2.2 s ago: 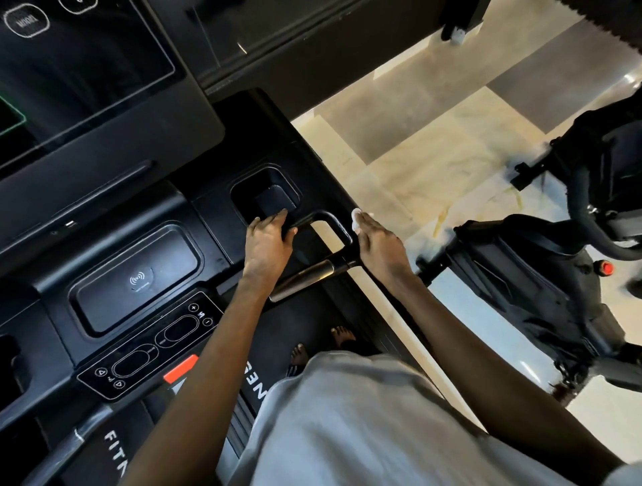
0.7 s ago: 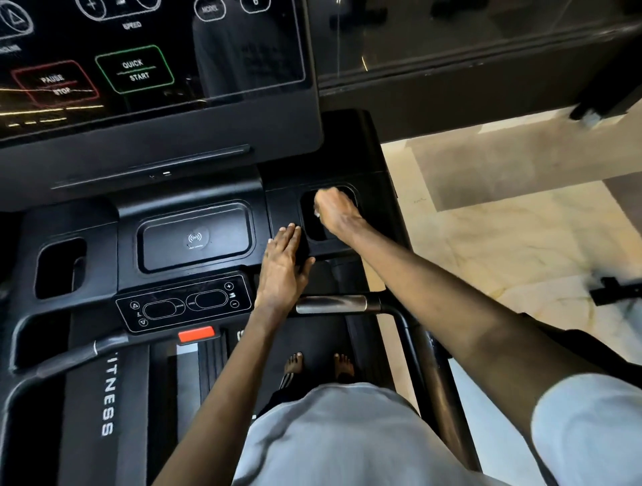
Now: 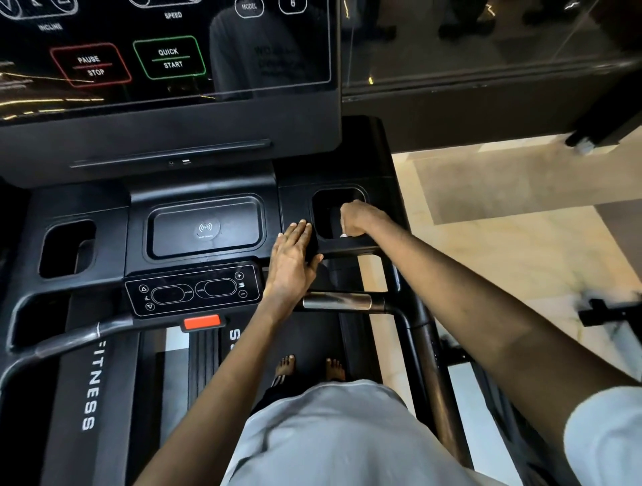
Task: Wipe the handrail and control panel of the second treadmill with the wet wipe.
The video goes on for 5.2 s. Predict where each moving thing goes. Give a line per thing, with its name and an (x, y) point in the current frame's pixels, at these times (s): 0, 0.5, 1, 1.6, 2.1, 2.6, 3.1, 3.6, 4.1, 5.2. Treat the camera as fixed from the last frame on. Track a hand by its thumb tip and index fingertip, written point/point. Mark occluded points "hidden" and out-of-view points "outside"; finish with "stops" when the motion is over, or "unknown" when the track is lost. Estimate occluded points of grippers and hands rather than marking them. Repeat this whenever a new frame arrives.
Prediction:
white wet wipe: (344, 233) (327, 234) (317, 143) (271, 152) (224, 164) (149, 172) (104, 148) (35, 168) outside outside
left hand: (317, 254)/(304, 223) (279, 243)/(273, 231) (217, 201)/(212, 193) (127, 170)/(122, 158) (89, 173)/(7, 126) (54, 166)/outside (32, 173)/outside outside outside outside
right hand: (354, 227)/(348, 229) (324, 239)/(322, 238) (321, 155)/(316, 142) (270, 155)/(272, 155) (225, 166)/(221, 163) (150, 178)/(142, 171) (113, 159)/(104, 151) (46, 182)/(45, 182) outside outside

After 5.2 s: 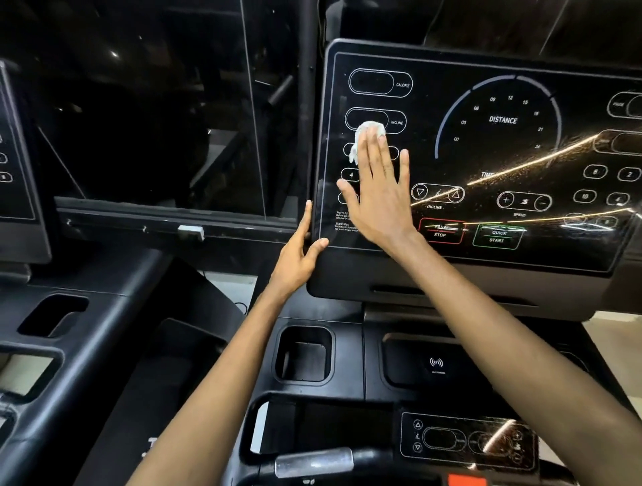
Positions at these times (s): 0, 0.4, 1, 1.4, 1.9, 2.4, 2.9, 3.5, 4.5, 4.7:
white wet wipe: (367, 138) (360, 151) (342, 131) (358, 116) (336, 79) (384, 64) (384, 63) (362, 94) (385, 229) (395, 172)
left hand: (327, 238)/(310, 202) (328, 238)/(311, 202) (332, 227)/(311, 190) (332, 205)/(312, 163) (334, 170)/(315, 127) (332, 167)/(316, 121) (331, 164)/(315, 120) (322, 168)/(316, 127) (321, 186)/(315, 150) (319, 177)/(313, 144)
right hand: (342, 186)/(363, 145) (339, 201)/(354, 157) (334, 169)/(346, 125) (341, 156)/(358, 110) (324, 120)/(343, 72) (363, 101)/(383, 60) (353, 100)/(388, 59) (342, 133)/(368, 90) (346, 252)/(387, 227) (362, 199)/(399, 170)

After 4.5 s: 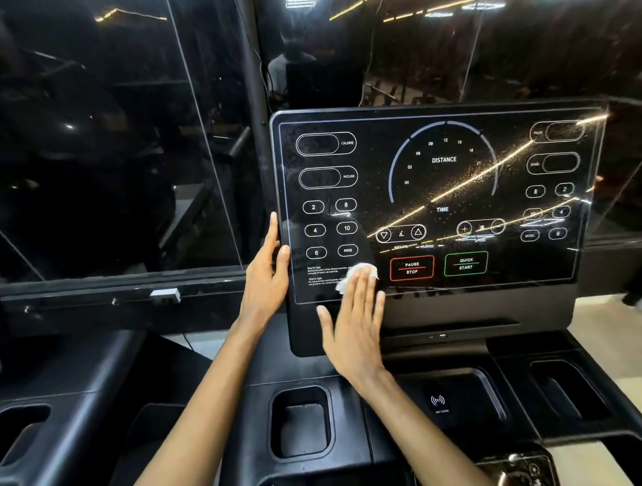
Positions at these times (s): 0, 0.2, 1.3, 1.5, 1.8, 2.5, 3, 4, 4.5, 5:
white wet wipe: (358, 277) (356, 222) (358, 153) (369, 189) (382, 251) (410, 317) (403, 229) (419, 136) (394, 230) (427, 307)
left hand: (287, 247)/(275, 214) (283, 239)/(272, 207) (306, 162)/(284, 102) (312, 158)/(297, 100) (324, 158)/(313, 100) (324, 170)/(301, 124) (327, 158)/(316, 100) (335, 156)/(347, 96) (372, 166)/(368, 97) (376, 166)/(370, 98)
right hand: (324, 307)/(359, 274) (330, 253)/(360, 219) (324, 182)/(356, 151) (343, 219)/(374, 192) (354, 274)/(386, 249) (379, 334)/(413, 316) (371, 251)/(406, 227) (390, 156)/(424, 131) (367, 253)/(401, 227) (387, 315)/(431, 306)

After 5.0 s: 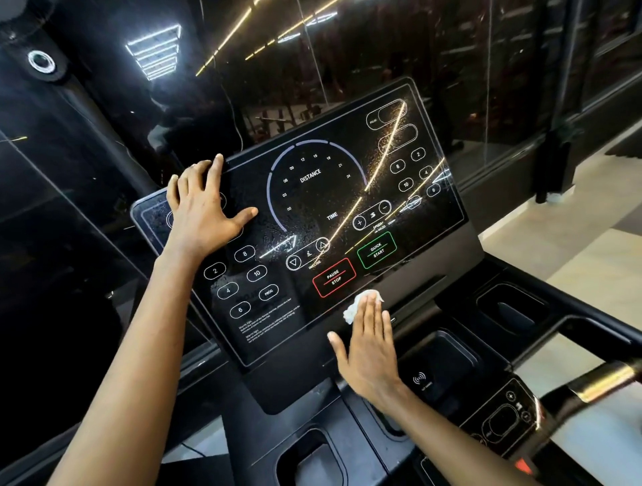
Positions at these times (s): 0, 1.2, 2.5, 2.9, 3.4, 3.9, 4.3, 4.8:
white wet wipe: (364, 304) (277, 155) (400, 280) (362, 229) (329, 158) (313, 132) (353, 202) (423, 258)
left hand: (253, 208)/(216, 154) (244, 211)/(216, 153) (274, 190)/(243, 142) (274, 191)/(244, 141) (275, 190)/(245, 140) (281, 184)/(257, 131) (304, 174)/(273, 123) (311, 170)/(283, 120)
right hand: (333, 330)/(368, 300) (264, 183)/(281, 148) (371, 291)/(407, 275) (341, 247)/(365, 219) (314, 183)/(331, 151) (304, 155)/(320, 126) (338, 224)/(363, 197) (392, 264)/(430, 257)

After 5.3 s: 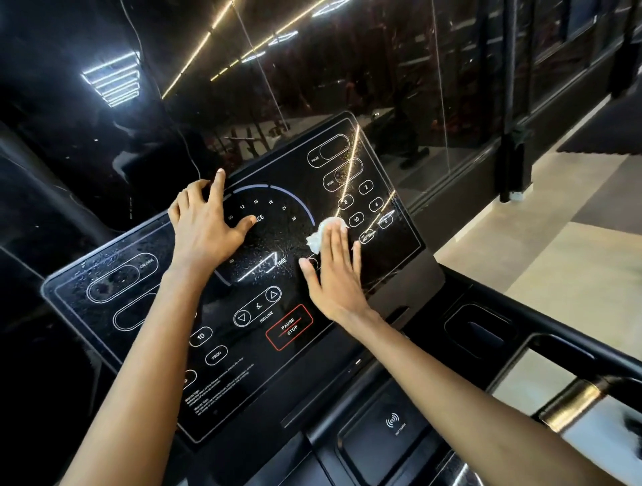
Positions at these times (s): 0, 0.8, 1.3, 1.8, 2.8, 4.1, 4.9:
white wet wipe: (328, 233) (291, 153) (299, 153) (374, 210) (348, 136) (424, 274) (429, 299)
left hand: (253, 216)/(217, 170) (253, 216)/(217, 172) (255, 214)/(218, 169) (272, 198)/(243, 152) (305, 176)/(285, 129) (333, 237)/(308, 204) (358, 361)/(351, 352)
right hand: (306, 255)/(330, 223) (277, 180)/(296, 148) (286, 179)/(303, 148) (347, 225)/(377, 205) (334, 158)/(354, 136) (411, 297)/(426, 269) (419, 324)/(429, 296)

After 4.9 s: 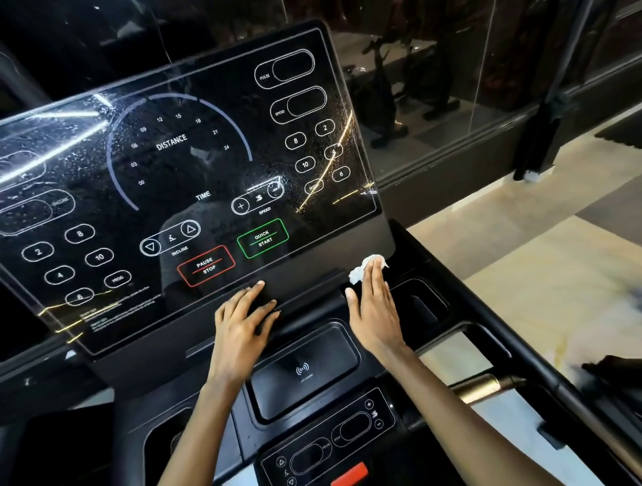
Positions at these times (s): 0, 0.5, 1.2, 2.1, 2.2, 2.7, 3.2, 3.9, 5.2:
white wet wipe: (368, 268) (349, 273) (345, 285) (253, 339) (249, 340) (256, 322) (252, 322) (341, 410) (395, 439)
left hand: (273, 314)/(272, 303) (237, 336)/(240, 318) (204, 356)/(206, 338) (173, 370)/(90, 372) (171, 371)/(88, 370) (165, 376)/(86, 372) (161, 379)/(86, 371) (266, 459)/(271, 437) outside/(267, 474)
right hand: (349, 290)/(371, 264) (339, 299)/(354, 266) (350, 288)/(355, 274) (256, 338)/(256, 333) (258, 339)/(254, 333) (254, 326)/(252, 320) (258, 328)/(249, 323) (335, 427)/(334, 411) (398, 452)/(389, 443)

